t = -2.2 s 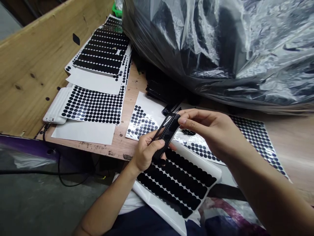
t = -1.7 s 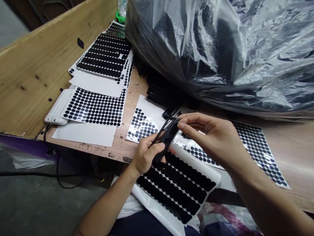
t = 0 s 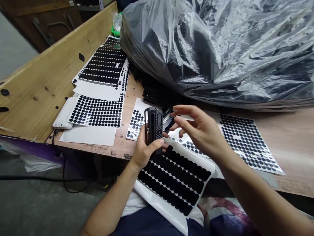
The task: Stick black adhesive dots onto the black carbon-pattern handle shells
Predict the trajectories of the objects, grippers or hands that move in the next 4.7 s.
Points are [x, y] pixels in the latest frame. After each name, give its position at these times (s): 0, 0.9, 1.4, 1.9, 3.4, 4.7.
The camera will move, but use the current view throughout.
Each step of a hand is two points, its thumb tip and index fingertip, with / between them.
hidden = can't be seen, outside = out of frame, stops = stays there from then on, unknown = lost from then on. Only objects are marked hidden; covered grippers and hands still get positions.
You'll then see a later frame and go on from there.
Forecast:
bunch of black carbon-pattern handle shells: [155, 130] [162, 135] [161, 135] [161, 135] [160, 136] [160, 134]
left hand: [163, 136]/[157, 126] [156, 133]/[152, 118] [156, 132]/[153, 118] [156, 132]/[153, 119] [157, 133]/[153, 119] [157, 131]/[151, 117]
right hand: [173, 118]/[172, 115] [172, 122]/[175, 124] [169, 123]/[173, 124] [169, 123]/[172, 124] [173, 121]/[171, 117] [161, 132]/[166, 138]

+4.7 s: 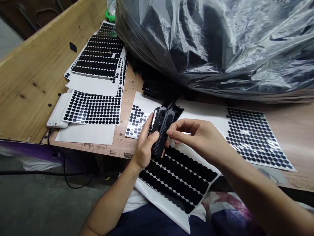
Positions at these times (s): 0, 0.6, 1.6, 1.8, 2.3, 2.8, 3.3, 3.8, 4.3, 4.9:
bunch of black carbon-pattern handle shells: [161, 131] [160, 131] [160, 129] [156, 129] [154, 116] [157, 124] [133, 121] [163, 125] [165, 129] [164, 129]
sheet of black oblong adhesive pads: [176, 177] [176, 177] [176, 177] [176, 177] [175, 171] [186, 176] [151, 157] [149, 160] stops
left hand: [158, 129]/[151, 113] [156, 130]/[151, 113] [162, 134]/[155, 119] [165, 136]/[152, 119] [156, 123]/[158, 120] [166, 144]/[150, 111] [151, 135]/[132, 108] [167, 129]/[159, 119] [170, 135]/[160, 121] [170, 136]/[160, 121]
right hand: [163, 131]/[168, 137] [166, 126]/[174, 124] [171, 136]/[167, 126] [167, 134]/[170, 123] [166, 146]/[169, 131] [178, 141]/[167, 122] [166, 147]/[160, 130] [187, 148]/[187, 152] [194, 115]/[195, 122] [185, 119]/[188, 122]

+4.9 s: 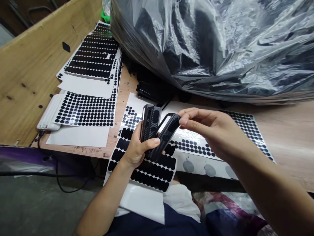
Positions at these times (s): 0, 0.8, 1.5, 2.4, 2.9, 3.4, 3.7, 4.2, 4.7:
right hand: [176, 122]/[180, 125] [179, 122]/[179, 122] [207, 120]/[205, 128] [173, 132]/[178, 137] [166, 132]/[171, 138] [163, 135]/[168, 136] [161, 134]/[168, 134] [162, 132]/[168, 137] [164, 134]/[170, 137]

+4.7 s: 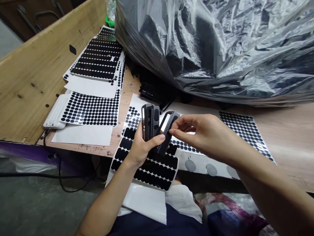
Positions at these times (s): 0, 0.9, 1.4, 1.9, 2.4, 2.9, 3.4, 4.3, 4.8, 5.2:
bunch of black carbon-pattern handle shells: [158, 129] [157, 125] [265, 163] hidden hidden hidden hidden hidden hidden hidden
black carbon-pattern handle shell: hidden hidden hidden hidden [146, 94] [170, 127] [176, 136] [162, 135] stops
black carbon-pattern handle shell: hidden hidden hidden hidden [145, 99] [166, 129] [154, 127] [152, 126] stops
right hand: [168, 132]/[173, 136] [161, 132]/[175, 126] [260, 178]/[248, 135] [296, 202]/[285, 175] [147, 104]/[146, 95] [172, 127]/[165, 131] [179, 132]/[171, 131] [189, 140]/[190, 142] [167, 134]/[170, 138] [161, 135]/[167, 136]

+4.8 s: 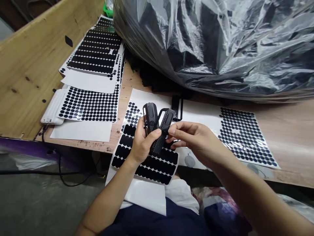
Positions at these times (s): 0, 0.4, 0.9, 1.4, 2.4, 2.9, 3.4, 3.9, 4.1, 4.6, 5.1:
right hand: [168, 130]/[171, 134] [161, 131]/[167, 132] [162, 129]/[167, 131] [163, 128]/[167, 131] [162, 128]/[166, 132] [177, 128]/[181, 129] [191, 136]/[191, 137] [174, 121]/[177, 124] [174, 119]/[177, 123] [171, 120]/[174, 123] [171, 119]/[174, 122]

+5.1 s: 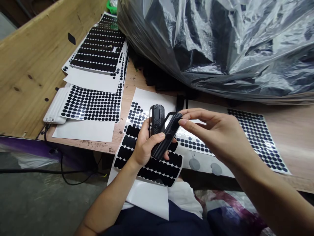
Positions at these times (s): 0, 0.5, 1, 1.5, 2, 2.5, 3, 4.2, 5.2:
black carbon-pattern handle shell: [167, 135] [166, 136] [166, 135] [177, 137] [159, 127] [156, 125] stops
black carbon-pattern handle shell: [157, 124] [157, 124] [156, 125] [184, 97] [169, 135] [165, 131] stops
left hand: [166, 132]/[160, 120] [166, 132]/[160, 121] [166, 132]/[159, 121] [180, 145]/[170, 119] [172, 132]/[167, 129] [165, 124]/[164, 127] [165, 125]/[163, 126] [165, 125]/[163, 126] [164, 124]/[162, 129]
right hand: [177, 120]/[179, 123] [180, 122]/[179, 122] [177, 122]/[177, 108] [192, 88]/[195, 86] [183, 129]/[181, 129] [181, 134]/[185, 137] [170, 130]/[174, 134] [166, 129]/[172, 134] [194, 137]/[188, 141]

